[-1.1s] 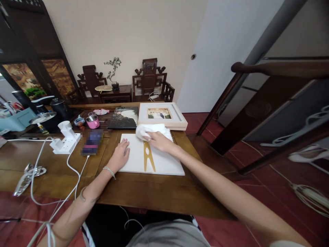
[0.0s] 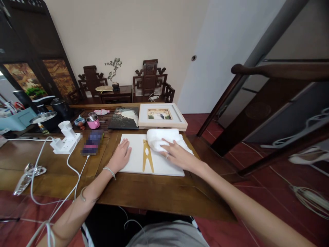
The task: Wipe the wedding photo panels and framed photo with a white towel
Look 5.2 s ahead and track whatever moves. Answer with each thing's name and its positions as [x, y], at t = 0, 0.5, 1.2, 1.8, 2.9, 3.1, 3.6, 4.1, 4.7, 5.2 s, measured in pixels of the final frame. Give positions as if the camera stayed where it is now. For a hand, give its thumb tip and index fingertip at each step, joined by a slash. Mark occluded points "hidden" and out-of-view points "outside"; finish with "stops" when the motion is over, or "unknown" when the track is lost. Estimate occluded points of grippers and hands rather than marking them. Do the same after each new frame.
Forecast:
white folded towel: [166, 141] [168, 153] [157, 166] [150, 138] [138, 151] [147, 165] [137, 134] [164, 138] [165, 141] [175, 166]
right hand: [162, 152]/[158, 152] [164, 162]/[159, 163] [147, 187]/[144, 185] [138, 148]/[136, 146] [129, 171]/[127, 167] [139, 187]/[133, 185] [127, 138]/[127, 141] [157, 147]/[155, 148] [156, 154]/[156, 153] [167, 186]/[169, 189]

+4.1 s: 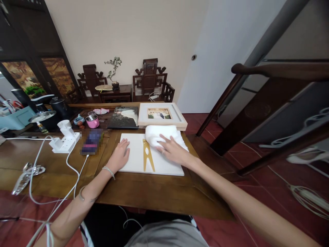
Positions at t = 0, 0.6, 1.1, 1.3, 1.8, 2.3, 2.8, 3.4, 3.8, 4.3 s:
white folded towel: [164, 138] [165, 141] [175, 165] [177, 171] [164, 137] [173, 163] [164, 136] [168, 155] [155, 138] [157, 168]
right hand: [157, 147]/[154, 147] [156, 154]/[156, 153] [167, 186]/[168, 188] [168, 191]/[171, 195] [156, 149]/[154, 148] [172, 182]/[169, 185] [156, 146]/[155, 144] [166, 170]/[161, 172] [145, 146]/[141, 146] [149, 190]/[142, 186]

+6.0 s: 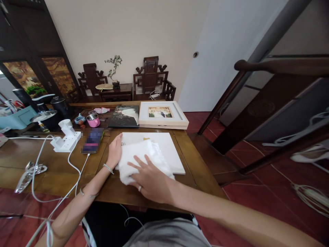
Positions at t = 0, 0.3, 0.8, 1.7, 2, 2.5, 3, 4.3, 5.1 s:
white folded towel: [143, 161] [147, 140] [142, 131] [164, 138] [162, 154] [154, 138] [158, 163] [152, 140] [149, 153]
left hand: [119, 137]/[123, 134] [128, 144]/[131, 140] [129, 147]/[132, 140] stops
right hand: [132, 180]/[129, 176] [141, 150]/[138, 151] [133, 134]/[135, 138] [151, 149]/[151, 148] [153, 172]/[152, 174] [141, 150]/[141, 150] [160, 184]/[148, 180] [151, 155]/[139, 150] [147, 170]/[135, 163]

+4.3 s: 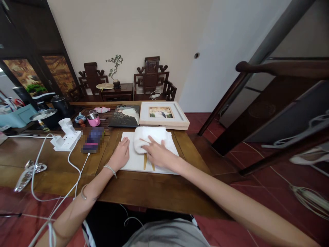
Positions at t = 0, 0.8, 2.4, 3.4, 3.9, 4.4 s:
white folded towel: [153, 140] [150, 153] [148, 161] [165, 161] [174, 161] [167, 137]
left hand: [128, 147]/[131, 141] [127, 148]/[131, 140] [121, 137]/[125, 135] [128, 147]/[131, 140] stops
right hand: [152, 155]/[139, 150] [148, 170]/[135, 163] [146, 182]/[134, 178] unknown

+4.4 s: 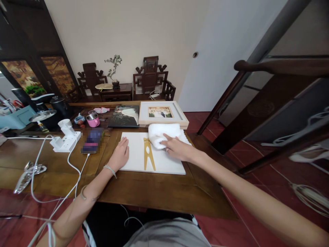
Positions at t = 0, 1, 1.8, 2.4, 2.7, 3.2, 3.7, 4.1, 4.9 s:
white folded towel: [167, 137] [160, 140] [151, 137] [153, 162] [148, 137] [153, 166] [145, 140] [152, 156] [155, 132]
left hand: [129, 146]/[131, 140] [128, 146]/[131, 141] [129, 147]/[131, 140] [128, 147]/[129, 140] [128, 147]/[130, 140] [128, 148]/[131, 140] [123, 141]/[125, 136] [124, 141]/[127, 136] [128, 148]/[132, 142]
right hand: [171, 149]/[159, 146] [160, 154]/[148, 151] [149, 149]/[139, 145] [154, 185]/[140, 178] [143, 152]/[134, 146] [151, 192]/[141, 185] [138, 154]/[131, 150] [154, 175]/[141, 171] [152, 137]/[144, 136]

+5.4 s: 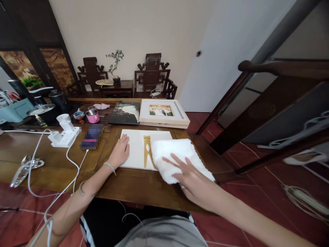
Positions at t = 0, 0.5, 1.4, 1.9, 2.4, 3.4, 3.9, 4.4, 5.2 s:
white folded towel: [177, 161] [167, 134] [161, 133] [164, 162] [151, 135] [148, 136] [153, 157] [142, 143] [139, 129]
left hand: [129, 144]/[131, 138] [128, 144]/[131, 138] [128, 144]/[131, 138] [129, 144]/[131, 138] [129, 144]/[131, 138] [127, 144]/[132, 137] [127, 145]/[131, 138] [123, 134]/[124, 128] [130, 144]/[133, 138]
right hand: [187, 183]/[171, 181] [170, 147]/[160, 144] [160, 145]/[151, 141] [167, 186]/[152, 180] [147, 150]/[139, 145] [142, 150]/[135, 145] [149, 178]/[140, 171] [136, 160]/[129, 156] [136, 136]/[131, 138]

